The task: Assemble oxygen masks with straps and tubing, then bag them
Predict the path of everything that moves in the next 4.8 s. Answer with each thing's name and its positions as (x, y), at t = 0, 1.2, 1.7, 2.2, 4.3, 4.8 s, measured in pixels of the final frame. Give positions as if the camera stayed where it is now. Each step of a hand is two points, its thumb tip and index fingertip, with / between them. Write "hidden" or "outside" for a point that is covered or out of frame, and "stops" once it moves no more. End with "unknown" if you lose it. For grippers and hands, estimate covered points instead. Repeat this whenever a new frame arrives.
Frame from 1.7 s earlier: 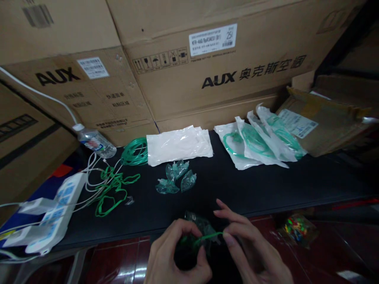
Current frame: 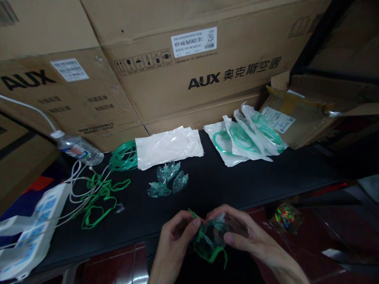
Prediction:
clear green oxygen mask with strap: (212, 235) hidden hidden (213, 170) stops
coil of green tubing: (125, 155) (125, 155) (123, 156) (123, 157) (94, 136) (107, 148)
left hand: (200, 219)/(200, 228) (126, 167)/(129, 165) (128, 163)/(126, 161) (123, 157)/(122, 154) (73, 130)/(76, 130) (83, 149)/(88, 150)

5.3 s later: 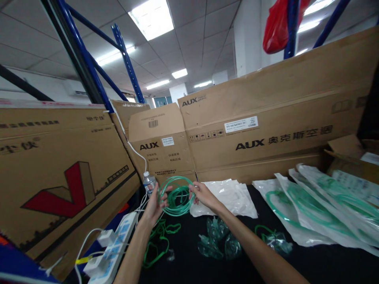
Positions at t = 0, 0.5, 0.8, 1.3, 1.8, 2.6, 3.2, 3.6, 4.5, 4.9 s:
clear green oxygen mask with strap: (277, 242) (277, 242) (277, 242) (277, 242) (277, 242) (277, 242) (277, 242) (277, 242) (277, 243) (282, 248)
coil of green tubing: (177, 196) (200, 218) outside (235, 261) (238, 264) (248, 269) (247, 267) (242, 266) (238, 268) (238, 268)
left hand: (159, 182)/(168, 189) (178, 196)/(173, 220) (229, 258)/outside (218, 256)/(212, 243) (216, 258)/(220, 246) (237, 246)/(240, 227) (234, 239)/(238, 236) (244, 246)/(251, 244) stops
right hand: (184, 189)/(184, 186) (215, 206)/(213, 202) (271, 267)/(261, 266) (239, 231)/(236, 225) (246, 227)/(239, 230) (253, 237)/(245, 237) (245, 232)/(244, 238) (251, 230)/(242, 236) (284, 256)/(279, 239) (286, 260)/(293, 260)

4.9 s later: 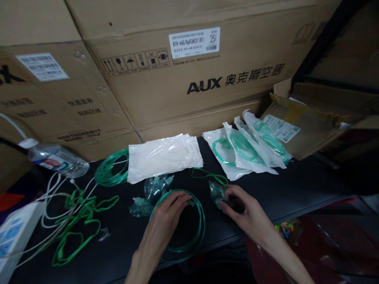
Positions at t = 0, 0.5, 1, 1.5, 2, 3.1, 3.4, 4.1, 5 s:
clear green oxygen mask with strap: (219, 194) (214, 190) (207, 180) (207, 185) (212, 192) (208, 199) (204, 195) (206, 194) (207, 192)
left hand: (186, 204)/(193, 198) (184, 201)/(194, 193) (186, 198)/(191, 193) (188, 198)/(191, 193) (186, 198)/(190, 192) (188, 197)/(192, 194) (188, 194)/(193, 193) (187, 190)/(192, 189) (185, 187)/(192, 186)
right hand: (220, 203)/(225, 201) (219, 193)/(214, 181) (209, 186)/(211, 176) (199, 193)/(211, 179) (197, 198)/(218, 184) (199, 203)/(189, 195) (201, 201)/(190, 195) (198, 195)/(193, 194) (198, 193)/(191, 187)

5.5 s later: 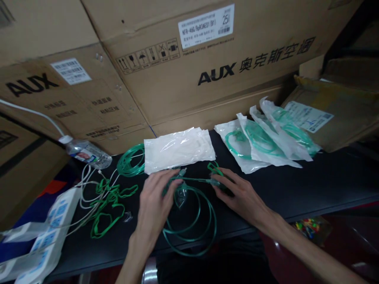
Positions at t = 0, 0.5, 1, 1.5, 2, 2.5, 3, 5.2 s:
clear green oxygen mask with strap: (221, 184) (229, 199) (232, 210) (230, 225) (230, 236) (235, 235) (248, 226) hidden
coil of green tubing: (189, 217) (183, 236) (182, 235) (178, 223) (191, 212) (210, 212) (224, 211) hidden
white and clear plastic pouch: (179, 150) (179, 150) (179, 150) (179, 150) (179, 150) (179, 150) (179, 150) (203, 179)
left hand: (177, 183)/(179, 178) (162, 222)/(152, 210) (157, 217)/(156, 219) (151, 215)/(153, 208) (178, 214)/(172, 201) (209, 217)/(208, 228) (200, 214)/(216, 224) (209, 230)/(210, 214)
right hand: (216, 186)/(210, 178) (231, 203)/(216, 201) (231, 213)/(217, 207) (225, 223)/(222, 226) (216, 220)/(212, 218) (219, 222)/(218, 205) (239, 199)/(237, 207) unknown

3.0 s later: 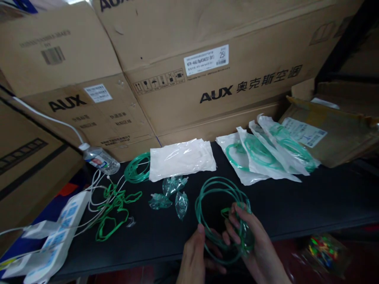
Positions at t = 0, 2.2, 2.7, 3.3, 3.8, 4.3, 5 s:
clear green oxygen mask with strap: (244, 235) hidden hidden outside (258, 251) (257, 232) (233, 225)
coil of green tubing: (222, 219) hidden hidden (241, 275) (240, 257) (246, 249) (223, 228)
white and clear plastic pouch: (182, 159) (204, 188) (204, 184) (199, 184) (188, 182) (189, 183) (193, 173)
left hand: (199, 221)/(215, 234) (207, 238)/(209, 222) (206, 223)/(211, 214) (202, 210)/(207, 210) (203, 204)/(205, 203) (213, 219)/(218, 219) (219, 223)/(224, 225)

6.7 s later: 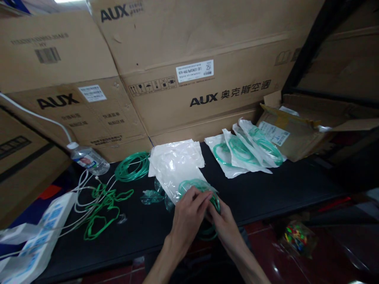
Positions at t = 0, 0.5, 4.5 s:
clear green oxygen mask with strap: (212, 205) (208, 202) (265, 141)
coil of green tubing: (200, 208) (201, 208) (255, 134)
white and clear plastic pouch: (183, 174) (197, 174) (259, 138)
left hand: (208, 197)/(212, 193) (194, 201)/(201, 191) (225, 167)/(221, 161)
right hand: (205, 199)/(201, 194) (206, 199)/(204, 192) (275, 147)/(275, 151)

